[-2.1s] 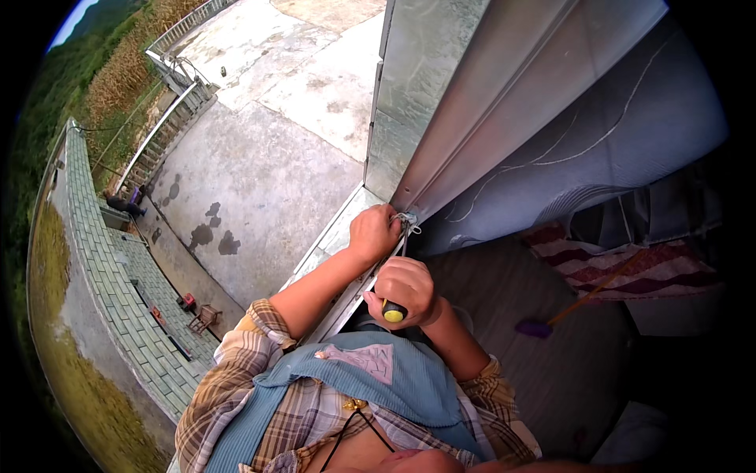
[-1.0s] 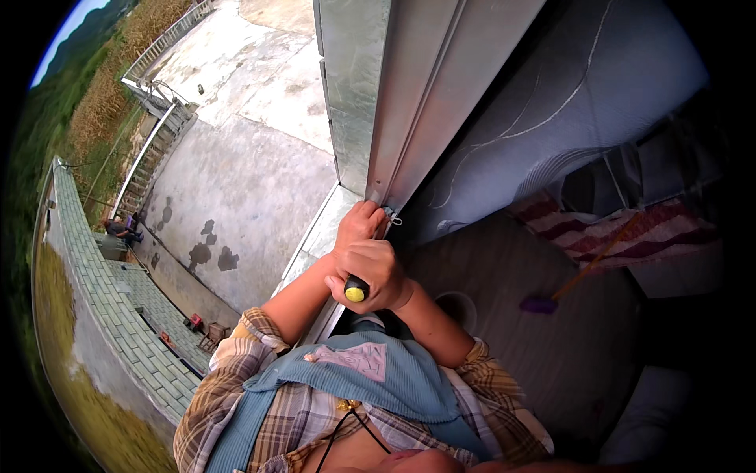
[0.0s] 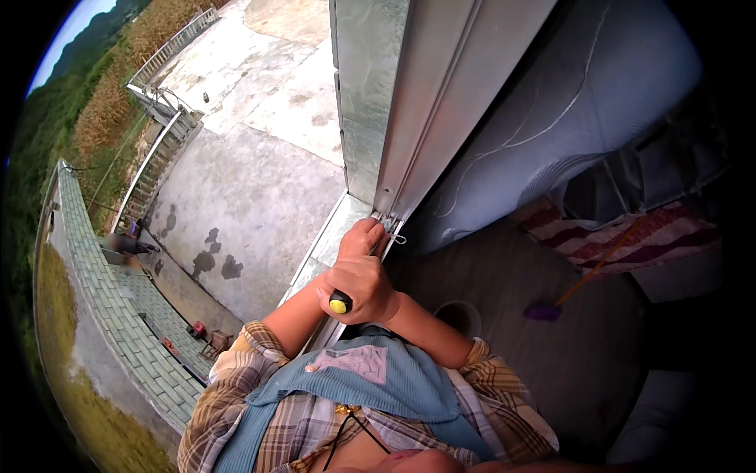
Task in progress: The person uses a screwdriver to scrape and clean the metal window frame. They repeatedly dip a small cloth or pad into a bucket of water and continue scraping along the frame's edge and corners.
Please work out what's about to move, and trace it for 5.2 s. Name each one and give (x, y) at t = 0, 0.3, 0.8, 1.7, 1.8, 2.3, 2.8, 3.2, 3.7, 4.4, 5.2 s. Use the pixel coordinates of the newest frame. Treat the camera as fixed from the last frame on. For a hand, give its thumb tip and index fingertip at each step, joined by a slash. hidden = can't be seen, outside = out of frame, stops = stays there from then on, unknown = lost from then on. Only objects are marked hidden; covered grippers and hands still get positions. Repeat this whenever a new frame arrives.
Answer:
black and yellow screwdriver: (346, 292) (341, 311) (348, 341) (355, 299) (347, 299) (343, 325) (401, 260) (398, 269) (414, 283) (451, 286) (445, 269)
small frayed cloth: (389, 226) (385, 234) (356, 276) (395, 225) (395, 225) (385, 237) (378, 246) (373, 254) (366, 263) (377, 253) (383, 243)
left hand: (385, 238)/(378, 239) (382, 244)/(373, 246) (343, 285)/(341, 282) (387, 233)/(394, 224) (390, 234)/(395, 225) (380, 251)/(385, 245) (393, 244)/(389, 236) (370, 268)/(369, 262) (351, 273)/(354, 262) (366, 245)/(359, 248) (371, 248)/(377, 238)
right hand: (322, 292)/(335, 289) (320, 309)/(334, 304) (320, 349)/(335, 342) (337, 295)/(348, 290) (332, 295)/(341, 289) (331, 327)/(331, 315) (366, 260)/(384, 257) (367, 266)/(382, 267) (386, 276)/(400, 282) (429, 277)/(444, 280) (424, 261)/(438, 266)

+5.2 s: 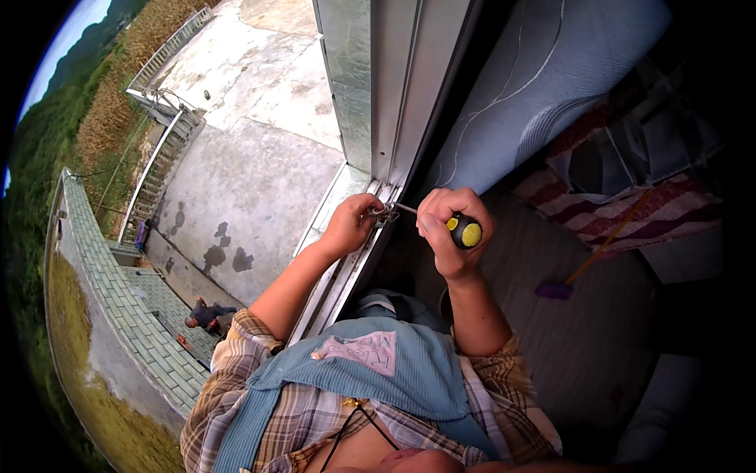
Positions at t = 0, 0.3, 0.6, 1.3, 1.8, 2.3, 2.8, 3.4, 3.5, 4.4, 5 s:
black and yellow screwdriver: (443, 222) (431, 209) (430, 216) (423, 213) (399, 214) (404, 206) (397, 231) (382, 255) (380, 253) (359, 270) (372, 273)
small frayed cloth: (385, 213) (385, 212) (383, 214) (380, 219) (376, 225) (371, 230) (367, 237) (352, 277) (353, 279) (344, 298) (345, 297)
left hand: (373, 218)/(379, 208) (371, 215)/(378, 207) (370, 221)/(375, 210) (369, 230)/(369, 216) (383, 227)/(383, 214) (382, 231)/(385, 223) (371, 252)/(370, 246) (350, 288)/(344, 284) (349, 290)/(343, 286) (341, 310)/(338, 304) (347, 307)/(341, 305)
right hand: (420, 214)/(435, 220) (408, 195)/(421, 202) (406, 202)/(419, 208) (400, 201)/(413, 207) (366, 204)/(382, 208) (375, 193)/(388, 203) (364, 224)/(380, 231) (358, 242)/(372, 249) (359, 240)/(372, 248) (351, 256)/(349, 243) (393, 271)/(371, 265)

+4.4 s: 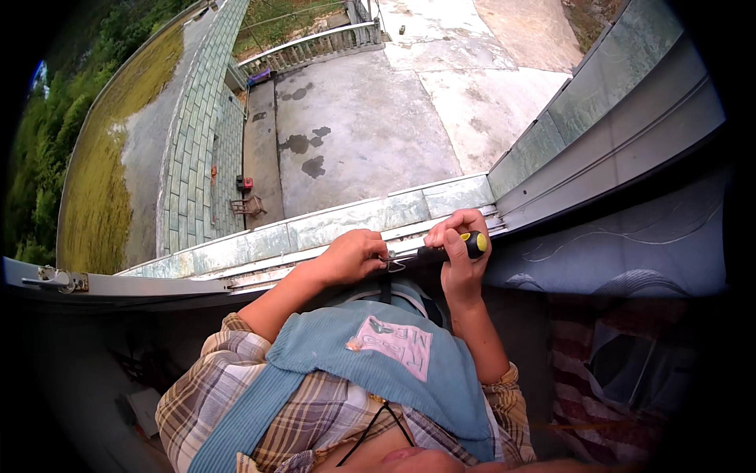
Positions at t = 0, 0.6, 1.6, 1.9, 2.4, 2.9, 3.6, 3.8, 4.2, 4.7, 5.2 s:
black and yellow screwdriver: (442, 248) (439, 262) (357, 269) (336, 269) (347, 262) (338, 259) (302, 265) (292, 267) (291, 265) (286, 272) (263, 278)
small frayed cloth: (391, 260) (393, 260) (326, 276) (309, 279) (295, 274) (283, 278) (258, 284) (254, 283) (254, 284) (252, 286) (248, 287)
left hand: (379, 266)/(382, 260) (385, 268)/(385, 262) (321, 286)/(318, 279) (305, 288)/(303, 280) (279, 282)/(280, 275) (269, 281)/(269, 276) (248, 293)/(244, 290) (247, 292)/(244, 289) (249, 294)/(245, 291) stops
right hand: (450, 232)/(454, 224) (455, 276)/(445, 256) (369, 279)/(359, 261) (348, 279)/(340, 262) (365, 270)/(351, 252) (353, 267)/(342, 251) (319, 275)/(303, 259) (308, 276)/(292, 260) (307, 273)/(291, 257) (300, 281)/(285, 265) (277, 282)/(267, 274)

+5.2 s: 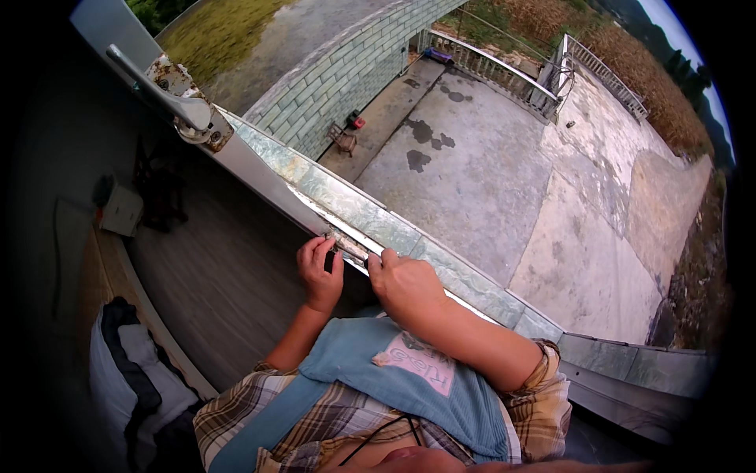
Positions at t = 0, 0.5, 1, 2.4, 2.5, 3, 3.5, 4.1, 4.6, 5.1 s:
black and yellow screwdriver: (371, 265) (374, 249) (385, 257) (458, 306) (456, 309) (433, 302) (399, 274) (435, 303) (432, 293) (444, 291)
small frayed cloth: (334, 245) (333, 239) (344, 251) hidden hidden hidden hidden hidden (384, 280) (375, 272)
left hand: (336, 252)/(330, 241) (335, 244)/(334, 240) (347, 251)/(344, 249) (399, 294)/(397, 289) (397, 293)/(395, 290) (380, 284)/(376, 276) (351, 259)/(346, 252) (380, 282)/(378, 274) (380, 280)/(377, 275) (368, 272)/(367, 268)
right hand: (380, 279)/(378, 265) (372, 256)/(362, 230) (394, 258)/(384, 260) (478, 305)/(467, 305) (477, 309)/(468, 309) (455, 309)/(449, 310) (418, 279)/(408, 279) (453, 314)/(447, 315) (447, 291)/(437, 293) (463, 288)/(454, 287)

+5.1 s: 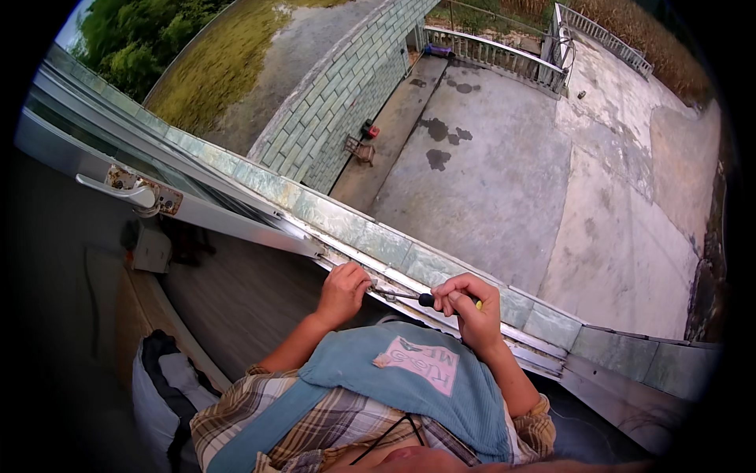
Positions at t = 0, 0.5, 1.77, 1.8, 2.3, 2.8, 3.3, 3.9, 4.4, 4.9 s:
black and yellow screwdriver: (428, 299) (427, 290) (396, 259) (399, 257) (386, 251) (381, 249) (349, 237) (342, 235) stops
small frayed cloth: (373, 284) (368, 280) (352, 259) (351, 259) (340, 257) (339, 256) (331, 248) stops
left hand: (367, 285)/(365, 281) (362, 272)/(361, 273) (348, 264)/(347, 260) (350, 268)/(349, 263) (338, 269)/(337, 260) (340, 265)/(335, 252) (344, 272)/(337, 255) stops
right hand: (449, 295)/(438, 294) (455, 290)/(447, 284) (420, 255)/(412, 251) (422, 253)/(413, 250) (412, 247)/(405, 242) (405, 249)/(398, 246) (362, 240)/(356, 235) (355, 238)/(347, 235) (358, 230)/(351, 229) (353, 235)/(346, 233)

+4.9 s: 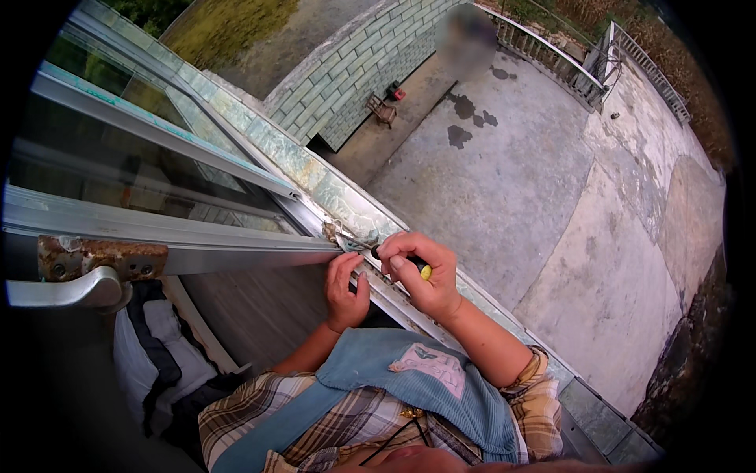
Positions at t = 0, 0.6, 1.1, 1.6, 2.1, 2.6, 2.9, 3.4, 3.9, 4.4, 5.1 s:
black and yellow screwdriver: (379, 253) (390, 264) (396, 265) (421, 283) (404, 277) (391, 275) (379, 271) (401, 287) (404, 277) (403, 283) (430, 296)
small frayed cloth: (353, 245) (364, 244) (362, 253) (360, 263) (369, 266) (378, 269) hidden hidden hidden (364, 276) (358, 272)
left hand: (362, 274)/(360, 258) (369, 269)/(357, 242) (382, 275)/(381, 248) (397, 287)/(406, 265) (384, 270)/(392, 259) (370, 264)/(380, 256) (362, 261)/(370, 249) (385, 280)/(391, 264) (380, 268)/(389, 260) (376, 274)/(376, 258) (360, 276)/(357, 261)
right hand: (392, 260)/(384, 255) (378, 262)/(371, 264) (413, 272)/(404, 270) (449, 283)/(442, 279) (431, 283)/(424, 283) (413, 287)/(403, 289) (398, 286)/(388, 287) (423, 299)/(410, 301) (429, 285)/(419, 284) (414, 304)/(408, 275) (442, 318)/(437, 289)

